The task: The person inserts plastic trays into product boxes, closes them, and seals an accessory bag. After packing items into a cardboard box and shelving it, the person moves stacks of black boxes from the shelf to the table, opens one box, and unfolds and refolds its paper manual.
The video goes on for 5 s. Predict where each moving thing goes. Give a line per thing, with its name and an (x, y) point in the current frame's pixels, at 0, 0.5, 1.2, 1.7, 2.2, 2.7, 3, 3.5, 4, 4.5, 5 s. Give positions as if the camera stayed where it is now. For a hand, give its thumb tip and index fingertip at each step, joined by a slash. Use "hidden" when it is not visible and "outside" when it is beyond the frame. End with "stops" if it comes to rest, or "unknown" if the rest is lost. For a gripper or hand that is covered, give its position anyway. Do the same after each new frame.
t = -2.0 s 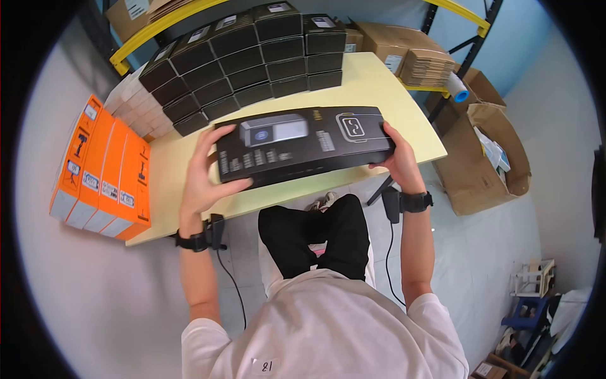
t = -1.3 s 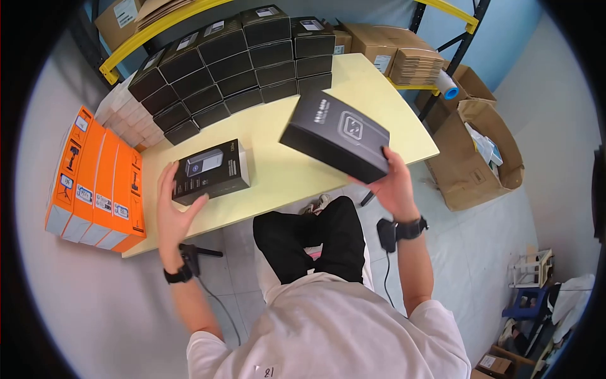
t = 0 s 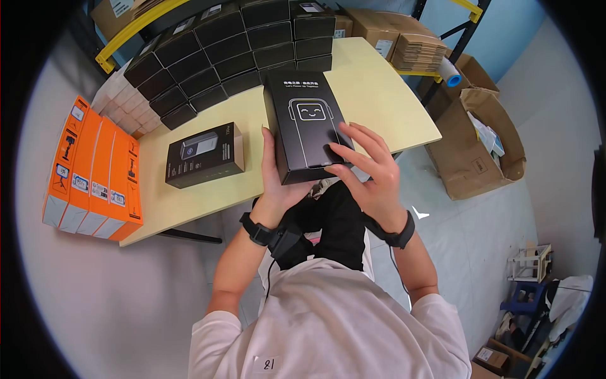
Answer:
black box with hinged lid: (307, 126) (305, 132) (311, 133) (310, 130) (309, 129) (308, 133) (306, 131) (304, 130) (317, 146) (326, 134) (333, 134)
left hand: (257, 128)/(315, 118) (266, 124)/(323, 122) (265, 121)/(329, 124) (262, 123)/(321, 119) (258, 123)/(318, 117) (265, 124)/(319, 122) (268, 120)/(321, 120) (267, 125)/(314, 116) (277, 138)/(319, 135) (267, 130)/(286, 128) (317, 151)/(299, 130)
right hand: (333, 168)/(333, 145) (342, 163)/(342, 146) (336, 169)/(344, 134) (335, 182)/(347, 154) (347, 175)/(342, 159) (354, 168)/(349, 152) (354, 160)/(349, 144) (331, 170)/(320, 126) (397, 52)/(391, 43) (405, 66)/(402, 71) (378, 88)/(399, 106)

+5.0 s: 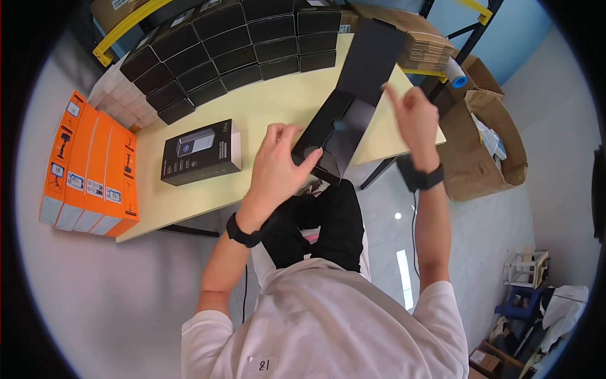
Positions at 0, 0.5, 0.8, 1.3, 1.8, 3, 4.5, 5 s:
black printed box sleeve: (200, 152) (200, 152) (200, 152) (200, 152) (200, 152) (190, 156) (144, 155) (144, 155)
black box with hinged lid: (334, 135) (342, 124) (336, 130) (336, 127) (329, 124) (320, 129) (276, 155) (282, 150)
left hand: (317, 153)/(299, 131) (321, 146)/(326, 125) (304, 142)/(311, 121) (300, 146)/(303, 140) (315, 147)/(314, 140) (227, 166)/(210, 151) (243, 206)/(234, 173) (252, 188)/(244, 170)
right hand: (384, 89)/(405, 108) (338, 155)/(348, 127) (361, 144)/(365, 119) (386, 137)/(383, 117) (361, 146)/(350, 127) (368, 136)/(372, 120) (305, 170)/(286, 167) (278, 194)/(284, 166)

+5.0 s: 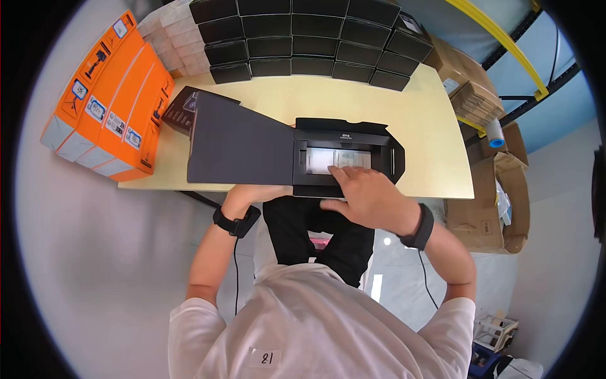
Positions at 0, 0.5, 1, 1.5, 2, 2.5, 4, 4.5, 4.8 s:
small white card: (353, 160) (353, 160) (353, 160) hidden hidden hidden (350, 161) (350, 165) (343, 175)
left hand: (295, 184)/(292, 163) (284, 177)/(286, 165) (293, 167)/(295, 144) (283, 158)/(291, 130) (294, 165)/(288, 130) (299, 173)/(291, 131) (297, 177)/(293, 133) (282, 155)/(291, 131) (290, 176)/(296, 137)
right hand: (328, 203)/(341, 176) (349, 191)/(345, 180) (321, 207)/(339, 172) (290, 165)/(308, 174) (296, 163)/(310, 170) (354, 152)/(346, 135) (329, 197)/(345, 167) (358, 171)/(358, 169) (346, 180)/(347, 165)

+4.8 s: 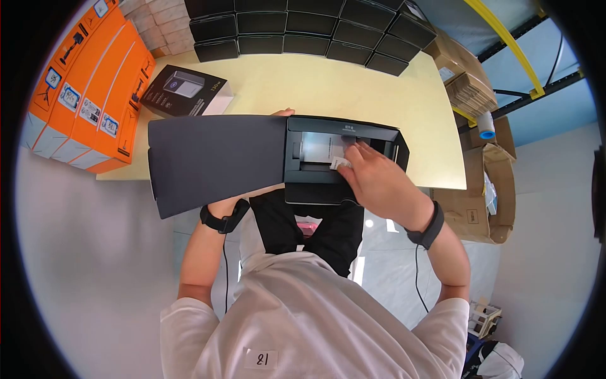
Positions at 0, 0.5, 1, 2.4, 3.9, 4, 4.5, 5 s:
black box with hinged lid: (341, 155) (340, 156) (340, 155) (341, 155) (339, 153) (339, 152) (334, 132) (345, 112)
small white card: (340, 163) (342, 162) (344, 160) (413, 144) stops
white folded paper manual: (322, 147) (322, 147) (322, 147) (323, 152) (317, 150) (317, 150) (378, 108) (470, 121)
left hand: (282, 163)/(290, 120) (295, 174)/(287, 117) (296, 169)/(286, 113) (273, 159)/(281, 132) (282, 163)/(286, 141) (280, 161)/(285, 141) (295, 158)/(288, 116) (293, 155)/(275, 141)
right hand: (345, 169)/(346, 152) (342, 167)/(350, 154) (343, 165)/(352, 158) (347, 159)/(351, 156) (336, 155)/(345, 154) (339, 152)/(346, 151) (434, 103)/(443, 98) (517, 137)/(505, 139)

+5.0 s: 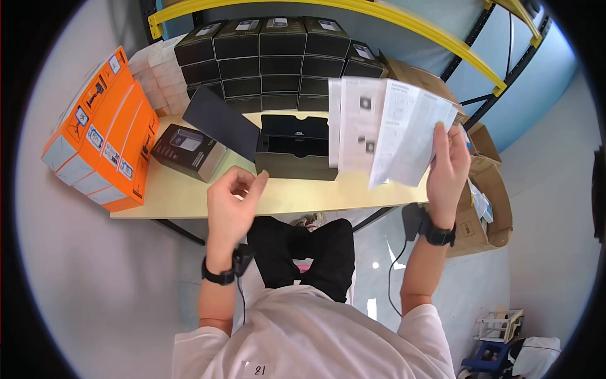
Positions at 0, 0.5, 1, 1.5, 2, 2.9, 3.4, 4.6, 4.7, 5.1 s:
white folded paper manual: (390, 130) (349, 195) (341, 202) (332, 184) (396, 170) (333, 178) (348, 169) (341, 172) stops
left hand: (269, 186)/(256, 178) (326, 193)/(331, 180) (259, 180)/(277, 177) (255, 172)/(264, 175) (365, 242)/(374, 165) (287, 181)/(298, 172) (272, 164)/(275, 166) (285, 185)/(267, 147) stops
right hand: (440, 127)/(432, 134) (400, 196)/(389, 184) (427, 196)/(422, 199) (439, 188)/(435, 191) (379, 213)/(397, 193) (382, 194)/(357, 176) (411, 190)/(400, 173) (427, 196)/(416, 178) (430, 198)/(420, 179) (432, 199)/(424, 183)

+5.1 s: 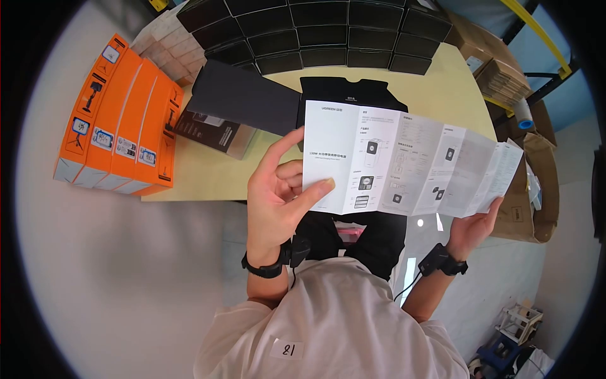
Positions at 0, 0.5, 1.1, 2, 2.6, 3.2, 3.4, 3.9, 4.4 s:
left hand: (329, 184)/(304, 128) (324, 181)/(298, 127) (318, 177)/(288, 123) (318, 179)/(287, 124) (319, 179)/(289, 125) (314, 181)/(286, 129) (312, 182)/(284, 129) (302, 178)/(293, 152) (288, 169)/(280, 140)
right hand: (500, 200)/(494, 177) (503, 203)/(498, 178) (508, 207)/(502, 179) (506, 210)/(501, 181) stops

